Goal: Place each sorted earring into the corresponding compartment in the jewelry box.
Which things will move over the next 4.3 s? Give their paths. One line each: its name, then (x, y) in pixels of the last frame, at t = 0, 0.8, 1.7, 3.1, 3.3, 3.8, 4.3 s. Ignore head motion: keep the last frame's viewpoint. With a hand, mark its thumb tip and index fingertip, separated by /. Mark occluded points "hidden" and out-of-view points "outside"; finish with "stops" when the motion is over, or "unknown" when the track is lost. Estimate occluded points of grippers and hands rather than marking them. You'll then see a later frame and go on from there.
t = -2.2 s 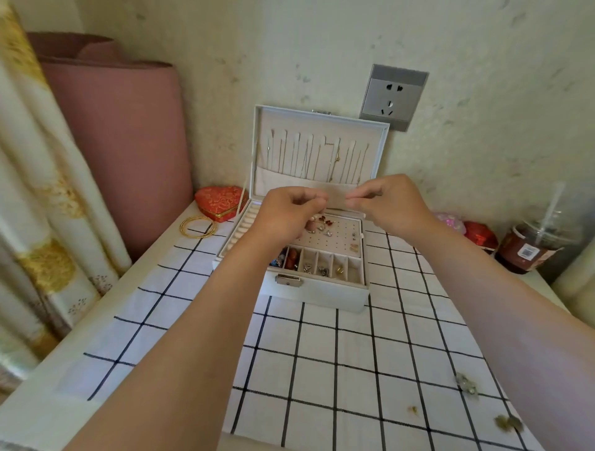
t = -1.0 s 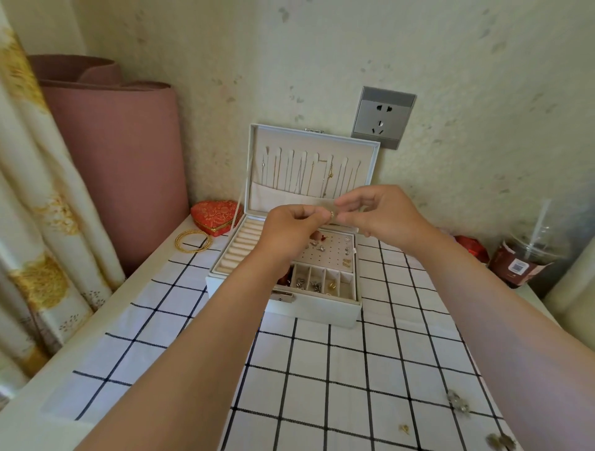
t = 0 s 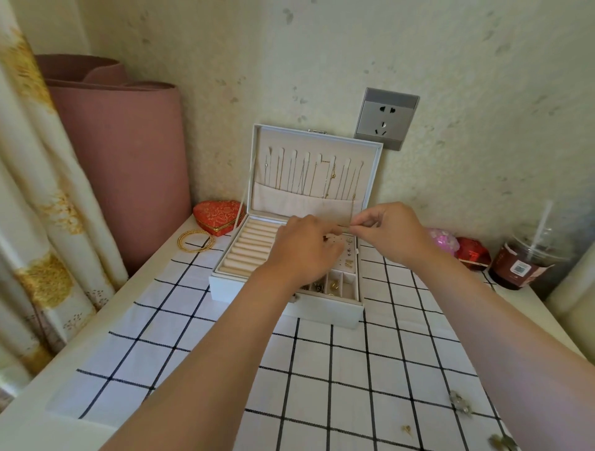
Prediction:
pale flower earrings: (461, 403) (461, 403) (461, 403) (351, 273) (340, 276) (352, 266) (348, 283)
small gold earrings: (350, 226) (351, 239) (359, 255) stops
left hand: (344, 239)/(345, 228) (349, 258)/(344, 239) (454, 393)/(459, 379) (335, 272)/(342, 270) (333, 270)/(340, 265) (354, 271)/(356, 261) (352, 295)/(348, 280)
right hand: (351, 228)/(349, 226) (352, 239)/(349, 244) (475, 399)/(461, 382) (358, 279)/(357, 274) (347, 285)/(343, 284) (356, 273)/(353, 263) (355, 283)/(345, 285)

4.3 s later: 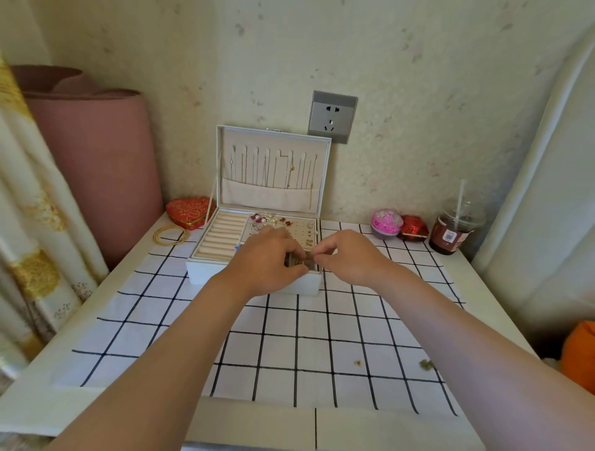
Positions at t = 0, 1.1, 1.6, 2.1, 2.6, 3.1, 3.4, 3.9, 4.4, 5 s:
tiny gold stud earrings: (358, 363) (358, 363) (354, 314) (329, 266) (302, 216) (295, 212) (301, 234) (286, 221) (296, 221) (299, 238)
left hand: (310, 265)/(308, 255) (350, 364)/(351, 348) (346, 326)/(348, 325) (327, 263)/(331, 262) (300, 213)/(303, 216) (276, 207)/(279, 202) (280, 213)/(283, 210) (280, 219)/(286, 211) (297, 221)/(297, 213) (297, 246)/(293, 237)
right hand: (314, 256)/(305, 259) (360, 342)/(358, 342) (357, 316)/(350, 313) (333, 265)/(325, 247) (304, 221)/(302, 211) (298, 212)/(295, 211) (309, 232)/(309, 239) (302, 229)/(299, 235) (298, 226)/(296, 219) (303, 239)/(302, 244)

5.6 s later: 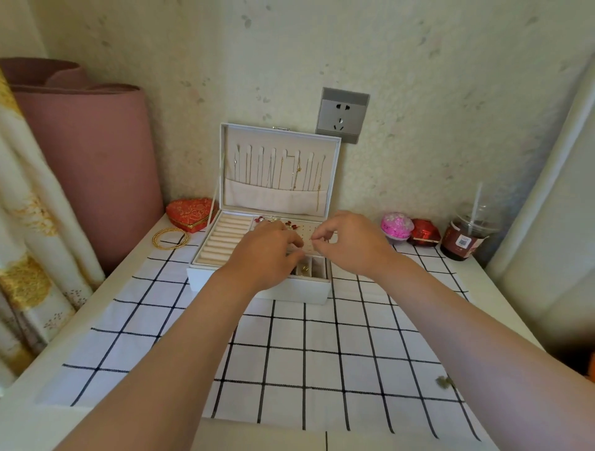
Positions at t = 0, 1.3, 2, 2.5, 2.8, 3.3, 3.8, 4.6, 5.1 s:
round gold earring: hidden (417, 361) (386, 307) (367, 280) (334, 232) (291, 194) (267, 224) (309, 217) (302, 221)
round gold earring: (443, 382) (414, 362) (378, 327) (365, 283) (329, 234) (288, 200) (245, 210) (269, 210) (272, 211)
left hand: (307, 248)/(303, 240) (420, 363)/(416, 361) (389, 337)/(386, 320) (368, 285)/(365, 287) (326, 234)/(334, 232) (289, 200)/(293, 207) (238, 203)/(250, 213) (262, 206)/(272, 210) (268, 212)/(274, 206)
right hand: (314, 241)/(310, 243) (430, 370)/(423, 364) (397, 315)/(386, 310) (368, 282)/(363, 261) (336, 241)/(333, 227) (294, 196)/(292, 191) (262, 227)/(264, 226) (310, 218)/(307, 220) (303, 219)/(302, 222)

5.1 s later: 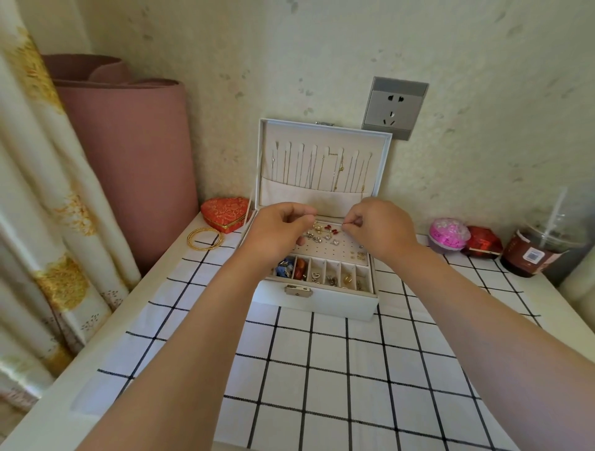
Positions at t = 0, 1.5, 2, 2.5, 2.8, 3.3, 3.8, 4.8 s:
round gold earring: (314, 215) (355, 223) (351, 232) (352, 234) stops
silver stud earring: (539, 389) (539, 389) (539, 389) (539, 389) (539, 389) (525, 386) (512, 382) (435, 278)
silver stud earring: (524, 385) (524, 385) (524, 385) (524, 385) (524, 385) (524, 385) (494, 375) (425, 283)
left hand: (310, 216)/(315, 209) (337, 232)/(338, 223) (339, 244)/(344, 221) (351, 244)/(352, 218) (385, 239)/(384, 217) (503, 358)/(507, 342) (520, 393)/(512, 377) (452, 297)/(454, 294)
right hand: (344, 224)/(343, 226) (356, 226)/(354, 225) (356, 231)/(353, 237) (366, 225)/(353, 227) (411, 245)/(400, 239) (529, 386)/(512, 363) (527, 402)/(509, 375) (437, 284)/(431, 272)

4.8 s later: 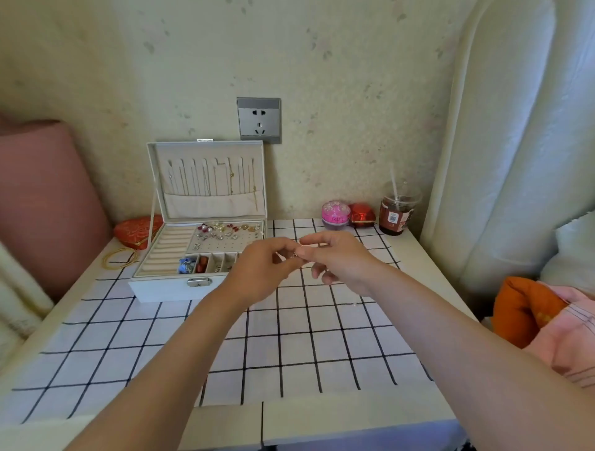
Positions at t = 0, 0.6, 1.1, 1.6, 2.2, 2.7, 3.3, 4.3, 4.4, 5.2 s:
silver stud earring: (298, 247) (248, 224) (226, 213) (240, 224) (240, 228) (242, 234) stops
silver stud earring: (295, 253) (241, 229) (226, 217) (214, 219) (216, 216) (218, 215) (230, 213) (246, 234) (246, 232) (248, 236)
left hand: (306, 258)/(308, 256) (235, 229)/(238, 223) (219, 213)/(225, 218) (202, 218)/(214, 210) (208, 214)/(210, 214) (210, 212)/(214, 213) (224, 210)/(230, 214) (237, 242)/(236, 228) (237, 243)/(236, 228) (326, 271)/(330, 261)
right hand: (296, 251)/(298, 244) (249, 223)/(245, 224) (229, 216)/(226, 212) (240, 224)/(237, 222) (238, 229)/(239, 228) (240, 212)/(233, 209) (231, 218)/(227, 209) (246, 232)/(248, 238) (245, 229)/(246, 236) (352, 278)/(340, 274)

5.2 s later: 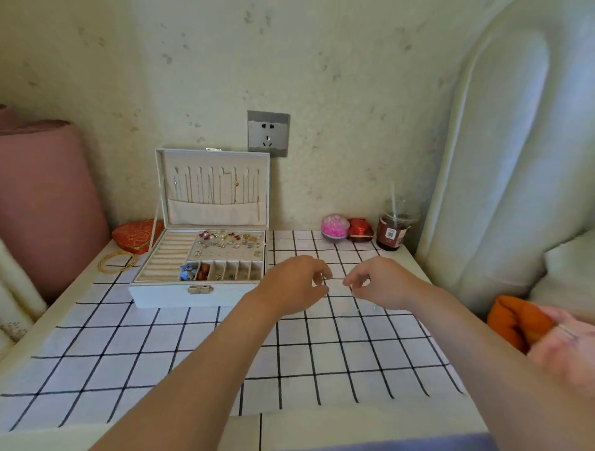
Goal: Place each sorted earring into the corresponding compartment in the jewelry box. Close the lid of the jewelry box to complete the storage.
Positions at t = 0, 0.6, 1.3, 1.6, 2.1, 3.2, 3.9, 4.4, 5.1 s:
tiny white stud earrings: hidden (360, 310) (303, 264) (268, 236) (243, 243) (228, 213) (241, 250) (240, 254) (236, 254)
left hand: (329, 284)/(332, 274) (355, 308)/(359, 308) (299, 267)/(299, 264) (267, 237)/(265, 240) (220, 231)/(216, 233) (221, 209)/(223, 221) (228, 249)/(233, 242) (231, 258)/(234, 249) (164, 196)/(155, 182)
right hand: (353, 292)/(342, 287) (368, 307)/(363, 308) (305, 263)/(305, 259) (265, 232)/(267, 231) (243, 243)/(241, 245) (228, 221)/(225, 212) (240, 249)/(238, 252) (241, 251)/(243, 259) (256, 196)/(273, 177)

